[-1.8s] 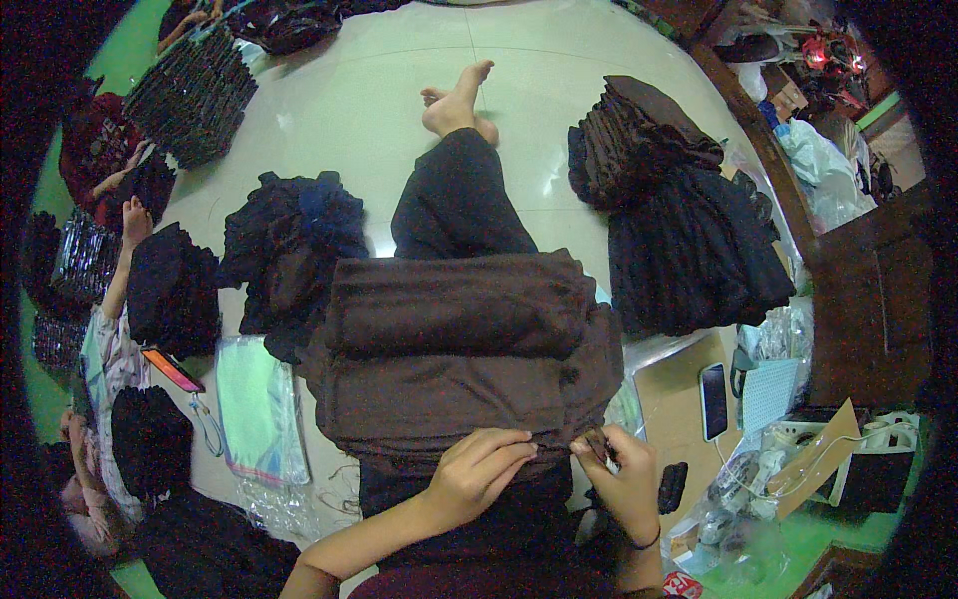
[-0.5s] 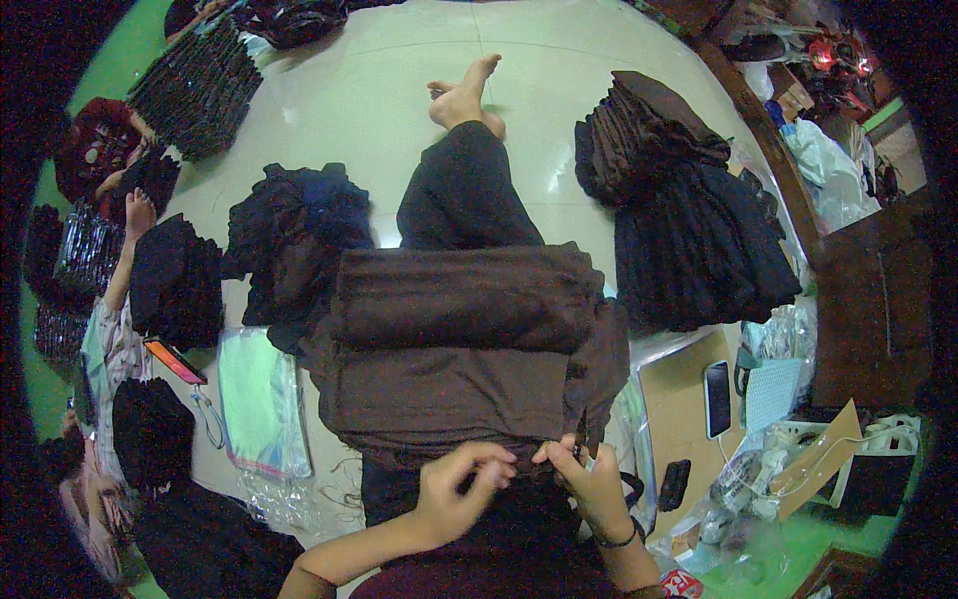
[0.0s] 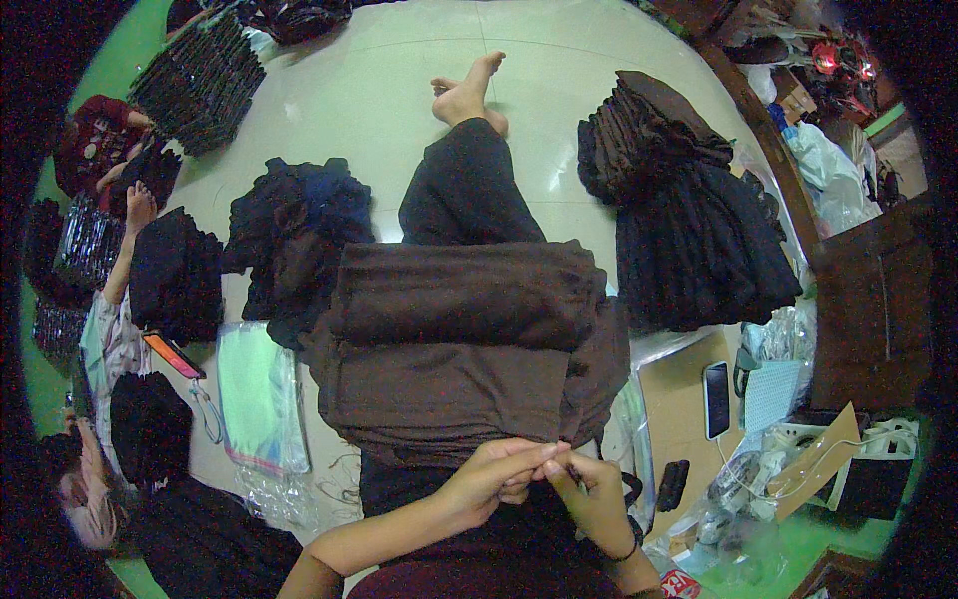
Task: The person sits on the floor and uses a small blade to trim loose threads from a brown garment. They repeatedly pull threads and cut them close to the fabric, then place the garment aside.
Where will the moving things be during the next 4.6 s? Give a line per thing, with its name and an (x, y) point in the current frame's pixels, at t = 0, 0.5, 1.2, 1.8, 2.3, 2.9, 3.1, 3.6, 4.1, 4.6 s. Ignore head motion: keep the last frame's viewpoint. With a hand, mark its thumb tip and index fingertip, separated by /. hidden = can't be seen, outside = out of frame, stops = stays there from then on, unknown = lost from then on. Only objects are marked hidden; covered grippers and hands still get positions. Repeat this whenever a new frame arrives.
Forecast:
small thread snips: (576, 473) (598, 457) (575, 455) (573, 451) (568, 452) (563, 445) (564, 443) (585, 461) (549, 457) (545, 445)
left hand: (547, 447)/(564, 453) (542, 457)/(553, 464) (547, 461)/(556, 465) (549, 467)/(554, 470) (543, 469)/(551, 473) (532, 471)/(530, 473) (534, 474)/(532, 472) (517, 442)/(522, 436) (502, 457)/(506, 450) (504, 457)/(509, 451)
right hand: (540, 469)/(543, 465) (590, 473)/(611, 447) (581, 472)/(592, 447) (577, 469)/(590, 453) (574, 463)/(583, 443) (567, 457)/(584, 443) (569, 458)/(586, 443) (586, 474)/(597, 449) (551, 468)/(569, 455) (546, 454)/(567, 444)

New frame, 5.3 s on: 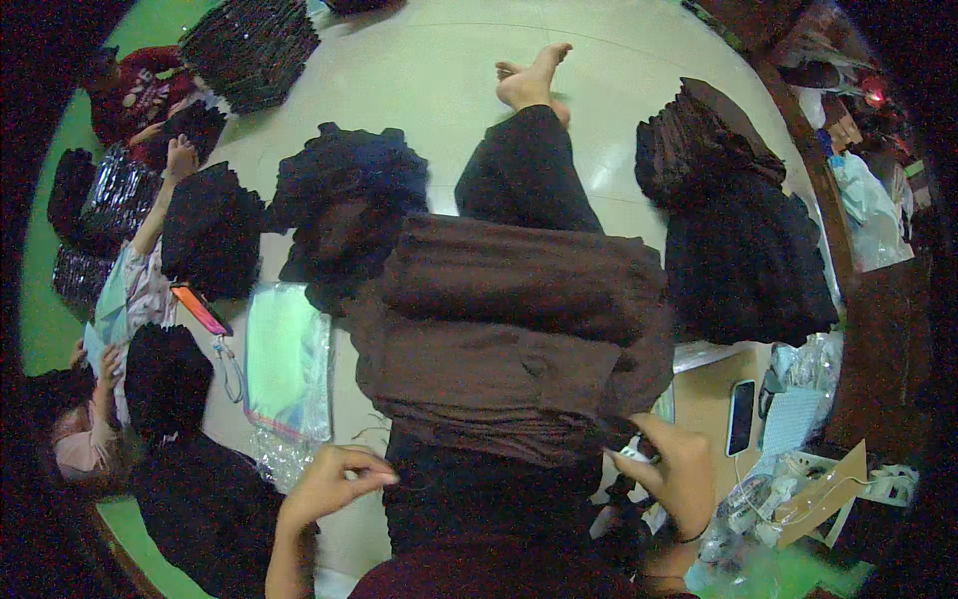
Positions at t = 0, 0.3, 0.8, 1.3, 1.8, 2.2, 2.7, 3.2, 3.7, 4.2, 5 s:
small thread snips: (626, 445) (601, 424) (623, 404) (661, 267) (673, 278) (622, 392) (672, 408) (682, 385) (589, 418) (480, 405) (490, 368)
brown garment: (494, 371) (498, 373) (502, 375) (513, 272) stops
left hand: (390, 480)/(391, 475) (339, 476)/(340, 461) (378, 386)/(384, 374) (396, 231)/(403, 237) (407, 256)/(382, 230) (554, 413)/(550, 387) (488, 390)/(510, 363) (380, 398)/(377, 366) (461, 418)/(433, 393) (419, 430)/(429, 415) (422, 408)/(417, 386)
right hand: (607, 457)/(628, 420) (594, 434)/(602, 393) (609, 424)/(592, 389) (649, 266)/(655, 270) (651, 260)/(660, 261) (597, 403)/(609, 371) (646, 411)/(660, 400) (662, 384)/(672, 364) (567, 428)/(584, 386) (469, 421)/(467, 386) (478, 371)/(491, 334)

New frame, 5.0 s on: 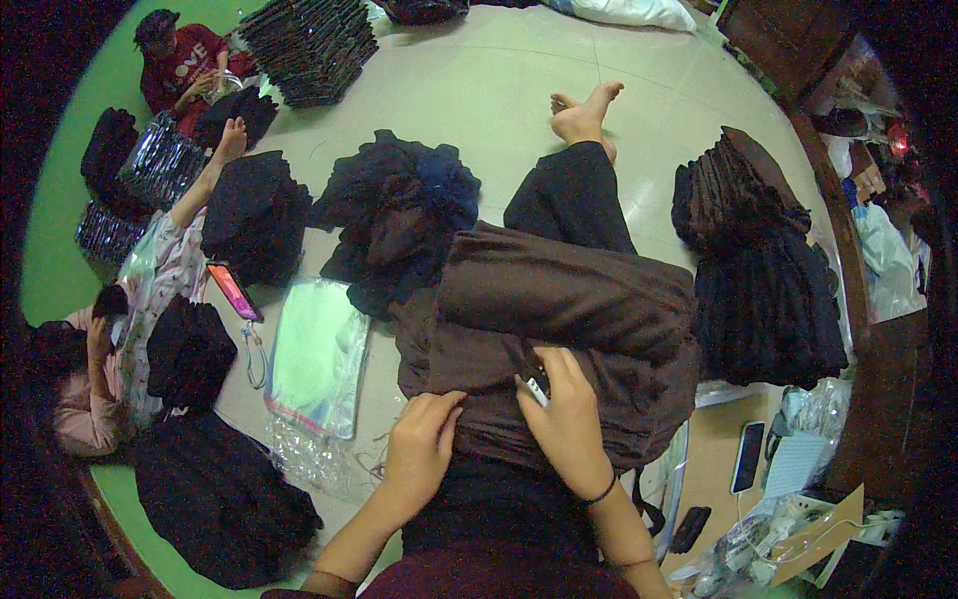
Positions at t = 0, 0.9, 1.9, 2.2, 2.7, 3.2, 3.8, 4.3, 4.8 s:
small thread snips: (531, 383) (486, 420) (541, 398) (559, 357) (569, 353) (576, 356) (540, 339) (556, 369) (516, 365)
brown garment: (539, 382) (539, 383) (540, 383) (541, 367) (540, 363) (542, 357) (536, 355) stops
left hand: (459, 415)/(458, 394) (447, 424)/(446, 380) (430, 460)/(442, 449) (398, 467)/(414, 466) (364, 475)/(367, 469) (489, 353)/(481, 332) (504, 355)/(490, 335) (484, 346)/(480, 338) (475, 339)/(474, 338)
right hand: (519, 385)/(536, 351) (486, 433)/(518, 425) (546, 404)/(551, 386) (565, 373)/(574, 358) (573, 368)/(583, 353) (572, 359)/(581, 345) (525, 339)/(517, 318) (534, 360)/(548, 355) (505, 371)/(541, 367)

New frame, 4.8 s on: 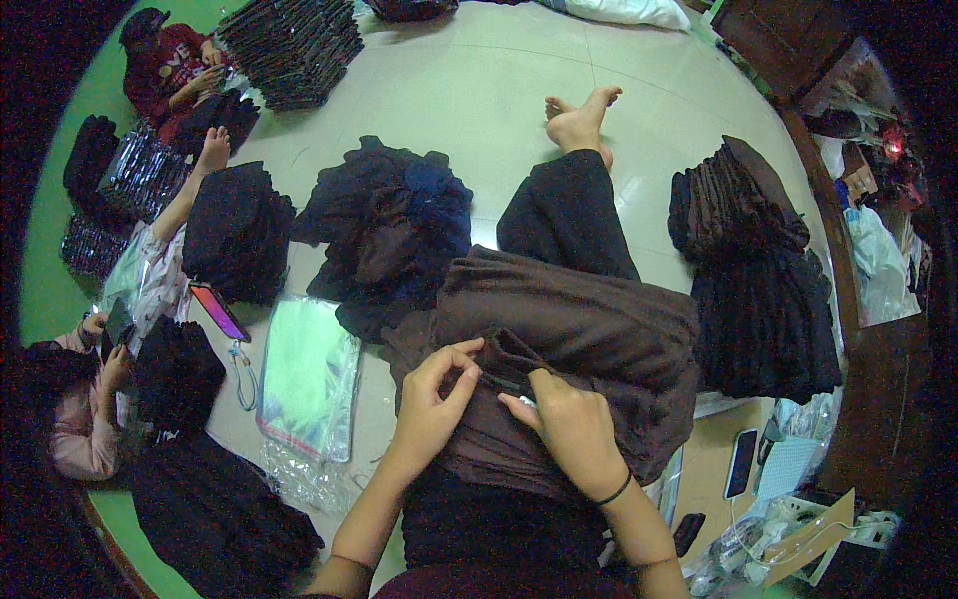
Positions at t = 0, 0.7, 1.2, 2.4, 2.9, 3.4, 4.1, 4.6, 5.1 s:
small thread snips: (516, 395) (563, 380) (548, 401) (651, 411) (605, 397) (538, 372) (520, 364) (647, 407) (637, 439)
left hand: (474, 370)/(472, 368) (507, 379)/(501, 371) (493, 374)/(487, 367) (443, 378)/(440, 359) (484, 330)/(479, 326) (490, 339)/(487, 328) (479, 333)/(480, 328) (433, 332)/(435, 324) (448, 349)/(436, 336)
right hand: (505, 401)/(541, 396) (552, 388)/(586, 386) (539, 409)/(572, 405) (624, 403)/(646, 391) (580, 403)/(608, 387) (536, 390)/(561, 384) (517, 379)/(541, 376) (613, 406)/(640, 396) (638, 450)/(646, 414)

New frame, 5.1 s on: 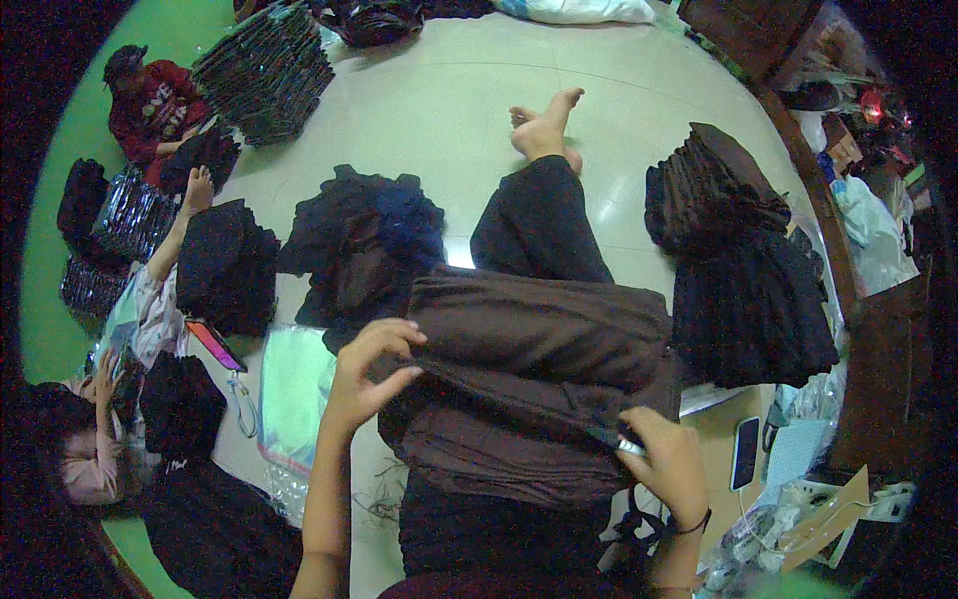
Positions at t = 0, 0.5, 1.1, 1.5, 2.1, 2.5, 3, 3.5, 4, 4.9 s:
small thread snips: (620, 440) (665, 325) (480, 448) (433, 459) (420, 451) (417, 445) (421, 444) (423, 445) (452, 457) (431, 467)
brown garment: (519, 398) (522, 334) (535, 338) stops
left hand: (420, 366)/(407, 355) (431, 334)/(392, 302) (414, 437)/(418, 421) (395, 445)/(391, 442) (384, 441)/(379, 442) (381, 440)/(376, 442) (378, 439)/(377, 437) (383, 447)/(383, 436) (387, 463)/(366, 465) (389, 466)/(373, 476)
right hand: (622, 451)/(626, 414) (642, 327)/(668, 310) (468, 457)/(487, 428) (437, 470)/(460, 452) (425, 462)/(447, 449) (425, 458)/(444, 450) (430, 458)/(451, 443) (430, 459)/(451, 443) (452, 469)/(473, 452) (439, 477)/(458, 463)

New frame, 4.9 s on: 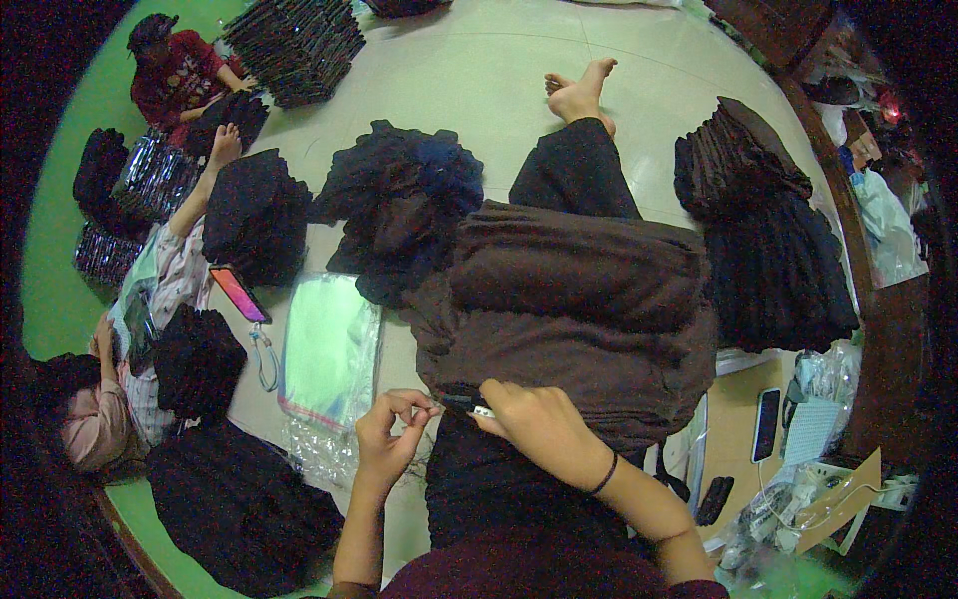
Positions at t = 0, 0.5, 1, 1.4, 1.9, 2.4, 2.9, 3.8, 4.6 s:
small thread snips: (470, 407) (474, 402) (459, 406) (455, 407) (444, 406) (452, 407) (634, 411) (691, 373) (677, 403)
left hand: (424, 408)/(407, 417) (422, 407)/(399, 415) (423, 409)/(388, 415) (417, 408)/(388, 417) (413, 407)/(383, 415) (384, 402)/(369, 402) (439, 388)/(465, 364) (462, 299)/(479, 284) (446, 392)/(442, 386)
right hand: (478, 419)/(498, 402) (484, 412)/(503, 401) (468, 417)/(488, 403) (464, 417)/(482, 403) (459, 419)/(477, 406) (466, 414)/(485, 400) (639, 416)/(637, 385) (666, 370)/(673, 361) (650, 416)/(667, 382)

